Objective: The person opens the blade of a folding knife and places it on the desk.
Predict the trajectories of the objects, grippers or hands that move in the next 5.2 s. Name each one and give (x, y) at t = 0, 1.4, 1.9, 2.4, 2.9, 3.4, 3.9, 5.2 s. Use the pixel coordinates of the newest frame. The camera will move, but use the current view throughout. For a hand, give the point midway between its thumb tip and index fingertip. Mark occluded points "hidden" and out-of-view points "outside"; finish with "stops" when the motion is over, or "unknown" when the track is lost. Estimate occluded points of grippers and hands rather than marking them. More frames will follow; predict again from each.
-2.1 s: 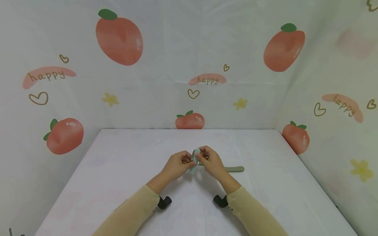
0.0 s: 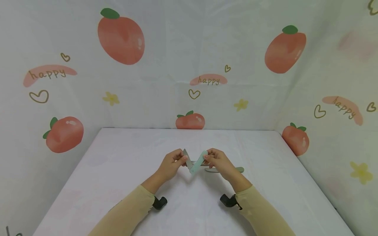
mint green folding knife: (196, 167) (196, 174) (197, 172) (198, 161) (195, 153) (193, 148) (192, 149) (185, 164)
left hand: (184, 161) (184, 165) (183, 162) (180, 155) (176, 150) (175, 149) (175, 149) (166, 164)
right hand: (202, 157) (202, 165) (204, 162) (208, 155) (209, 149) (209, 147) (207, 147) (200, 165)

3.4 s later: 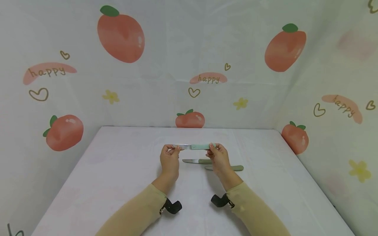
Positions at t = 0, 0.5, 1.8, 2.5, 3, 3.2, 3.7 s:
mint green folding knife: (193, 147) (192, 147) (185, 162) (181, 167) stops
left hand: (175, 147) (175, 148) (166, 162) (161, 169) (160, 171) stops
right hand: (209, 145) (207, 145) (200, 163) (196, 167) stops

